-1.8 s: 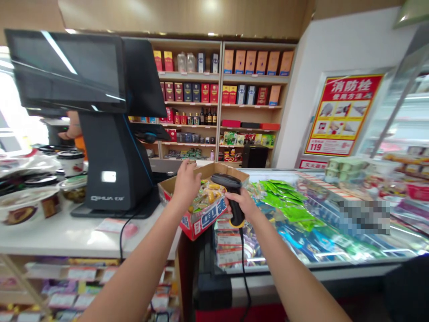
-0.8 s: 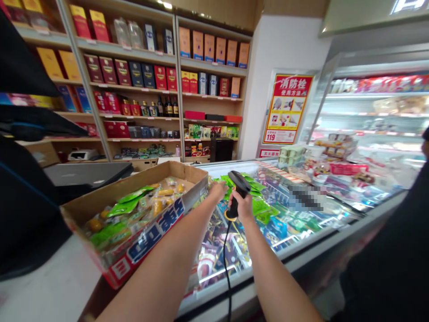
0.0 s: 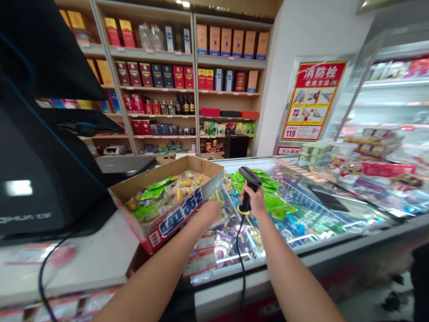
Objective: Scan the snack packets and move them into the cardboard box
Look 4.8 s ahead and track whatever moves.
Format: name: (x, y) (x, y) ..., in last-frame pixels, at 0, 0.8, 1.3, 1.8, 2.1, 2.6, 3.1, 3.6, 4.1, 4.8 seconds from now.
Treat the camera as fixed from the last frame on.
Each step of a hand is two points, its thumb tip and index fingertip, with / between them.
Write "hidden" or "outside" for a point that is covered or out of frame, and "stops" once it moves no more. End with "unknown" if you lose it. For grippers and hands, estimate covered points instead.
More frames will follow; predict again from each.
black and yellow barcode scanner: (249, 186) (251, 229) (244, 230) (244, 210) (211, 196) (246, 186) (256, 188) (253, 189) (250, 195) (249, 191)
small clear snack packet: hidden (215, 197) (217, 202) (210, 185) (155, 166) hidden hidden hidden hidden hidden
green snack packet: hidden hidden hidden hidden hidden hidden (238, 182) (230, 186) (226, 183) (226, 175)
right hand: (243, 185)/(245, 186) (237, 225)/(245, 235) (231, 227)/(238, 237) (231, 206)/(234, 214) (200, 196)/(204, 200) (238, 183)/(241, 187) (250, 186)/(251, 190) (246, 186)/(247, 193) (243, 192)/(246, 198) (244, 189)/(242, 190)

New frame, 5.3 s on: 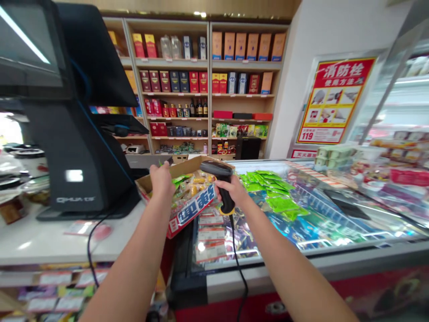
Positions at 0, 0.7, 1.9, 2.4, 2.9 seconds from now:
black and yellow barcode scanner: (222, 182) (257, 193) (261, 213) (257, 222) (249, 211)
green snack packet: (160, 168) (150, 189) stops
left hand: (168, 162)/(162, 160) (224, 210)/(226, 204) (233, 189)/(229, 187) (233, 189)/(229, 189) unknown
right hand: (215, 182)/(216, 184) (251, 191)/(250, 193) (250, 214)/(257, 221) (246, 219)/(253, 230) (237, 208)/(239, 212)

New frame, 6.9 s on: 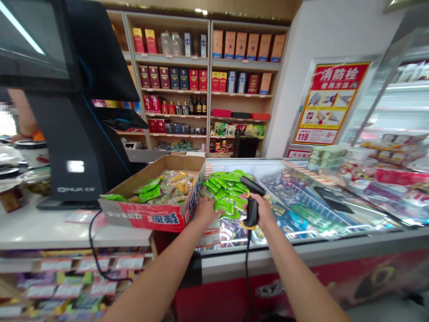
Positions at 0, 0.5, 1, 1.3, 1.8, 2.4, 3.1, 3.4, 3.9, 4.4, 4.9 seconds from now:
black and yellow barcode scanner: (253, 198) (241, 213) (247, 204) (246, 208) (247, 209) (214, 183) (249, 189) (249, 192) (246, 194) (246, 197) (245, 197)
green snack packet: (225, 207) (227, 207) (218, 194) (215, 192) (215, 193) (177, 170) (154, 190) stops
small clear snack packet: hidden hidden hidden hidden hidden hidden hidden hidden (206, 191) (213, 186) (216, 187)
left hand: (224, 211)/(216, 205) (225, 212)/(220, 207) (215, 195)/(212, 190) (210, 195)/(208, 188) (208, 195)/(208, 191) (168, 174)/(165, 160) (216, 200)/(217, 196) (217, 203)/(219, 202) (212, 203)/(214, 200) (214, 191)/(212, 185) (218, 193)/(214, 187)
right hand: (251, 192)/(246, 194) (237, 206)/(236, 212) (243, 199)/(239, 199) (237, 204)/(242, 211) (238, 205)/(242, 215) (203, 181)/(209, 187) (245, 187)/(243, 187) (244, 189)/(243, 189) (242, 194)/(239, 192) (241, 195)/(238, 195) (240, 195)/(239, 197)

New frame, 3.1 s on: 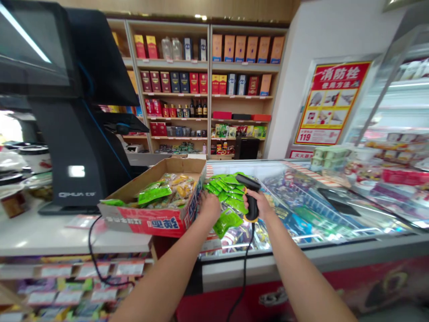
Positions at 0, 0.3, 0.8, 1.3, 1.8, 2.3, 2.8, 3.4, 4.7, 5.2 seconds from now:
black and yellow barcode scanner: (251, 192) (250, 195) (248, 197) (247, 200) (246, 201) (243, 194) (211, 183) (250, 190) (248, 189) (258, 187)
small clear snack packet: hidden hidden (207, 194) (214, 189) (217, 190) (217, 185) hidden hidden hidden hidden
left hand: (216, 204)/(218, 199) (218, 207)/(220, 205) (213, 206)/(215, 203) (215, 194)/(213, 188) (219, 196)/(215, 190) (217, 190)/(217, 183) (165, 173)/(169, 161) (224, 182)/(218, 176) (225, 183)/(220, 182) (230, 184)/(228, 185)
right hand: (246, 190)/(244, 190) (245, 192)/(244, 192) (243, 197)/(240, 195) (242, 198)/(240, 198) (241, 198)/(240, 200) (238, 192)/(234, 192) (203, 182)/(203, 183) (245, 186)/(244, 187) (247, 185)/(244, 188) (258, 185)/(251, 188)

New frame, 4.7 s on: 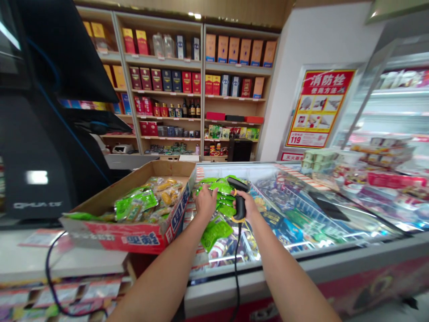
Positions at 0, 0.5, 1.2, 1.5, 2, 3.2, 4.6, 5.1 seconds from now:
black and yellow barcode scanner: (239, 195) (249, 194) (240, 197) (239, 199) (237, 195) (241, 194) (232, 199) (241, 197)
green snack packet: (221, 187) (224, 188) (210, 187) (210, 187) (212, 183) (117, 207) stops
left hand: (215, 189)/(210, 187) (220, 189)/(218, 190) (207, 188)/(203, 184) (208, 188)/(205, 184) (205, 183)/(206, 179) (216, 189)/(210, 188) (212, 189)/(211, 190) (201, 186)/(203, 186)
right hand: (238, 191)/(234, 193) (249, 191)/(241, 194) (233, 196)/(234, 199) (232, 197)/(234, 202) (231, 192)/(229, 193) (235, 190)/(237, 194) (230, 192)/(227, 200) (236, 194)/(237, 198)

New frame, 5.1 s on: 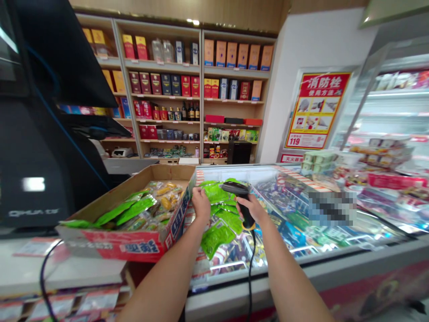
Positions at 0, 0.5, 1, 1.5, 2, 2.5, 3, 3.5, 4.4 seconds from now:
black and yellow barcode scanner: (242, 200) (242, 200) (218, 188) (223, 200) (251, 203) (246, 212) (245, 213) (236, 203) (233, 194)
green snack packet: (215, 192) (216, 191) (183, 174) (121, 209) stops
green snack packet: (217, 239) (217, 239) (217, 239) (217, 239) (225, 222) (211, 198) (212, 197) (206, 189) (129, 206)
left hand: (201, 189)/(203, 190) (202, 190)/(203, 190) (162, 175)/(170, 168) (197, 212)/(198, 209) (216, 226)/(214, 212) (198, 197)/(197, 197) (200, 196)/(198, 197) (192, 193)/(195, 184) (208, 193)/(209, 189)
right hand: (237, 198)/(238, 202) (237, 198)/(238, 202) (209, 183)/(209, 186) (215, 195)/(215, 198) (247, 201)/(245, 201) (239, 207)/(238, 210) (238, 209)/(240, 214) (230, 201)/(227, 201) (227, 192)/(227, 194)

